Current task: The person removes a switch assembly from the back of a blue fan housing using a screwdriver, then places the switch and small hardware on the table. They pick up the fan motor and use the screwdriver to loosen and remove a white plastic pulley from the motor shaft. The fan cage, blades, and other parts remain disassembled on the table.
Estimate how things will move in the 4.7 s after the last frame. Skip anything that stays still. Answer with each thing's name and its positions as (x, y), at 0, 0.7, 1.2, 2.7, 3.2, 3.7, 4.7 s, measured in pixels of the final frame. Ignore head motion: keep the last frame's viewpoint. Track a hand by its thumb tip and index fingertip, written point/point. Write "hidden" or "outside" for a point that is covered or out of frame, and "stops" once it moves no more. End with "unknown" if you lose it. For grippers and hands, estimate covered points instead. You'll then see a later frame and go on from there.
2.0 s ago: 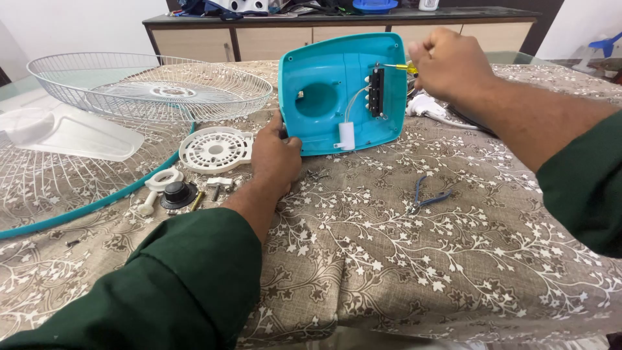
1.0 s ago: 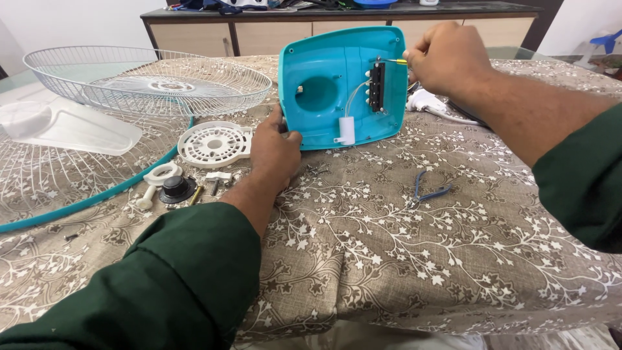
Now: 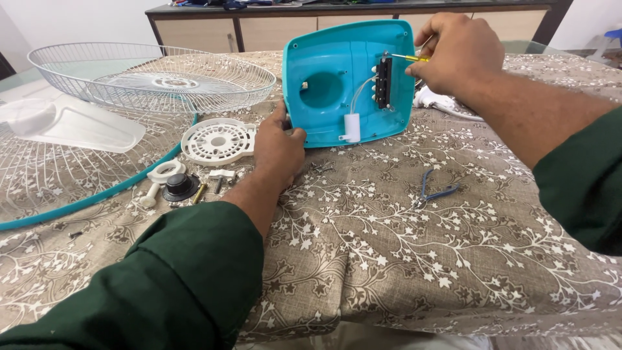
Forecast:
yellow-handled screwdriver: (416, 58) (404, 39) (398, 46) (410, 40) (406, 36) (401, 133) (386, 78)
black switch assembly with white buttons: (383, 82) (383, 85) (387, 86) (386, 86) (387, 83) (386, 82) (380, 99)
left hand: (300, 133)/(281, 98) (302, 132)/(288, 96) (304, 131)/(288, 94) (302, 131)/(292, 99) (302, 131)/(292, 96) (301, 130)/(286, 94) (310, 130)/(288, 113)
right hand: (409, 69)/(421, 48) (386, 54)/(400, 57) (393, 55)/(396, 55) (388, 55)/(400, 54) (399, 52)/(395, 52) (401, 150)/(397, 145) (377, 98)/(380, 95)

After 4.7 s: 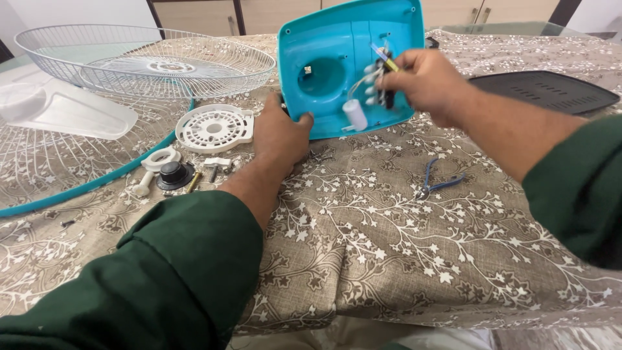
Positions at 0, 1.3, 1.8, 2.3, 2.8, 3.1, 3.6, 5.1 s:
yellow-handled screwdriver: (389, 61) (478, 136) stops
black switch assembly with white buttons: (382, 84) (352, 177) (352, 177) (352, 177) (340, 157) (246, 106) (198, 139) (215, 153)
white cylindrical capacitor with wires: (355, 115) (353, 140) (353, 140) (353, 140) (353, 140) (309, 156) (264, 168) (231, 101)
left hand: (309, 116)/(286, 99) (305, 101)/(281, 89) (301, 103)/(282, 91) (321, 91)/(305, 68) (344, 175)/(344, 141) (254, 106)/(240, 79) (192, 126)/(191, 119) (225, 113)/(235, 125)
right hand: (379, 82)/(382, 79) (381, 128)/(373, 117) (399, 138)/(399, 129) (394, 138)/(402, 132) (398, 132)/(397, 127) (396, 136)/(403, 129) (409, 118)/(410, 117) (358, 147)/(362, 139)

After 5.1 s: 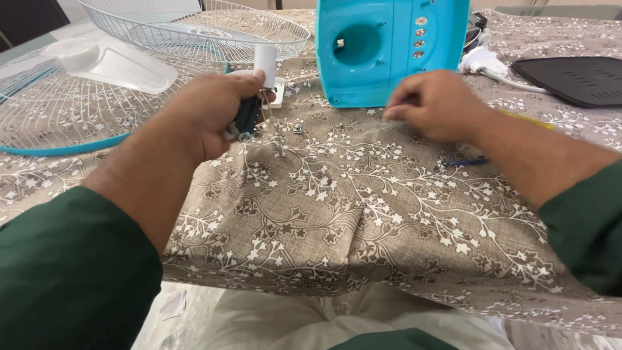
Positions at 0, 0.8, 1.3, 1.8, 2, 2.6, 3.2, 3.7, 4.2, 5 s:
black switch assembly with white buttons: (247, 115) (318, 107) (345, 115) (348, 102) (346, 100) (342, 97) (341, 99) (321, 85) (336, 93) (346, 96)
white cylindrical capacitor with wires: (265, 64) (410, 120) hidden hidden hidden hidden hidden (380, 111) stops
left hand: (261, 71)/(269, 87) (308, 70)/(323, 74) (335, 83)/(338, 60) (347, 93)/(346, 82) (345, 93)/(345, 74) (345, 91)/(339, 62) (350, 103)/(342, 59) (329, 85)/(315, 49) (342, 96)/(332, 57) (354, 103)/(347, 62)
right hand: (388, 118)/(393, 112) (387, 97)/(383, 77) (373, 120)/(358, 110) (372, 111)/(365, 97) (373, 100)/(367, 98) (368, 114)/(362, 107) (366, 103)/(365, 100) (381, 78)/(381, 79) (363, 104)/(367, 106) (373, 93)/(374, 101)

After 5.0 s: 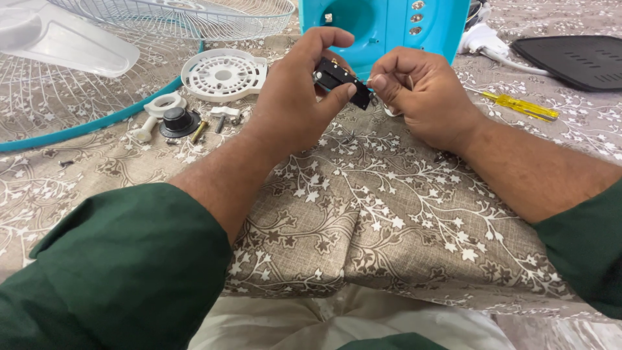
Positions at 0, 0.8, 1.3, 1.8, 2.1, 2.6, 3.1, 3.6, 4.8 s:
teal plastic fan base housing: (383, 17) (383, 17) (383, 16) outside (376, 7) (382, 12) stops
black switch assembly with white buttons: (342, 84) (275, 57) (277, 65) (290, 77) (279, 62) (299, 77) stops
white cylindrical capacitor with wires: (392, 110) (392, 110) (392, 110) (392, 110) (392, 110) (389, 91) (407, 98) (411, 101) (411, 101)
left hand: (352, 92)/(345, 44) (258, 28)/(253, 42) (256, 43)/(265, 59) (272, 54)/(275, 67) (288, 62)/(273, 52) (299, 101)/(296, 67) (272, 104)/(270, 93) (174, 166)/(119, 127) (209, 159)/(172, 122)
right hand: (373, 80)/(374, 89) (400, 99)/(404, 60) (422, 51)/(445, 43) (412, 39)/(442, 56) (407, 37)/(455, 15) (374, 106)/(382, 75) (391, 102)/(404, 62) (336, 142)/(325, 112) (300, 121)/(291, 117)

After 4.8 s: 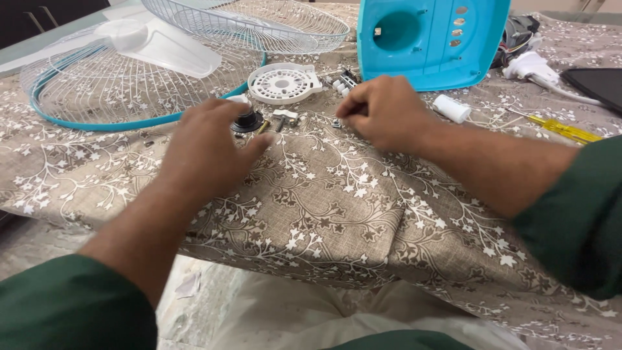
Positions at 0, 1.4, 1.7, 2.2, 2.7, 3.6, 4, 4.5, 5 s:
bolt with white wing head: (284, 118) (280, 111) (238, 87) hidden hidden hidden hidden (196, 132) (196, 132)
white plastic pin knob: hidden hidden hidden (228, 110) hidden hidden hidden (203, 114) (203, 114)
black round knob cap: (248, 121) (248, 121) (248, 121) (248, 121) (243, 119) (231, 122) (230, 122) stops
brass bolt: (262, 127) (262, 127) (262, 127) (262, 127) (262, 127) (262, 127) (262, 127) (277, 128) (293, 130)
left hand: (270, 144)/(242, 112) (282, 119)/(286, 109) (252, 90)/(249, 78) (236, 121)/(234, 111) (254, 129)/(257, 108) (232, 141)/(222, 141) (243, 119)/(254, 103) (272, 128)/(291, 112) (286, 132)/(292, 118)
right hand: (347, 120)/(339, 117) (329, 136)/(335, 128) (330, 136)/(333, 130) (330, 137)/(334, 128) (328, 138)/(332, 129) (327, 137)/(333, 126) (327, 138)/(334, 127) (357, 120)/(337, 107) (366, 135)/(342, 134)

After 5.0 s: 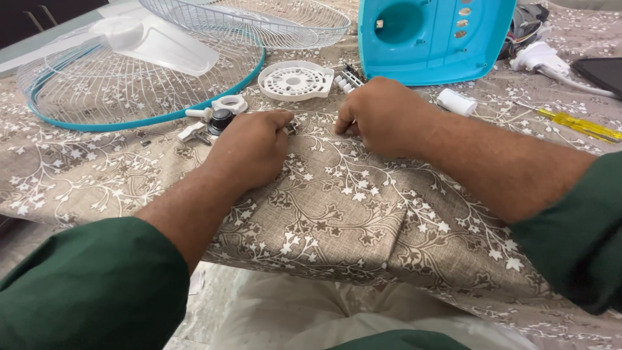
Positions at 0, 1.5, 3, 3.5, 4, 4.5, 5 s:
bunch of small metal screws: (341, 122) (341, 122) (391, 92) (332, 118) (335, 119) (345, 119) (334, 125)
left hand: (282, 130)/(289, 116) (343, 131)/(347, 126) (341, 91)/(379, 100) (277, 85)/(334, 89) (265, 78)/(333, 105) (278, 79)/(356, 103) (276, 73)/(337, 103)
right hand: (365, 132)/(340, 131) (395, 118)/(385, 112) (393, 81)/(383, 79) (387, 138)/(365, 132) (387, 135)/(382, 134) (368, 95)/(360, 92) (379, 143)/(383, 135)

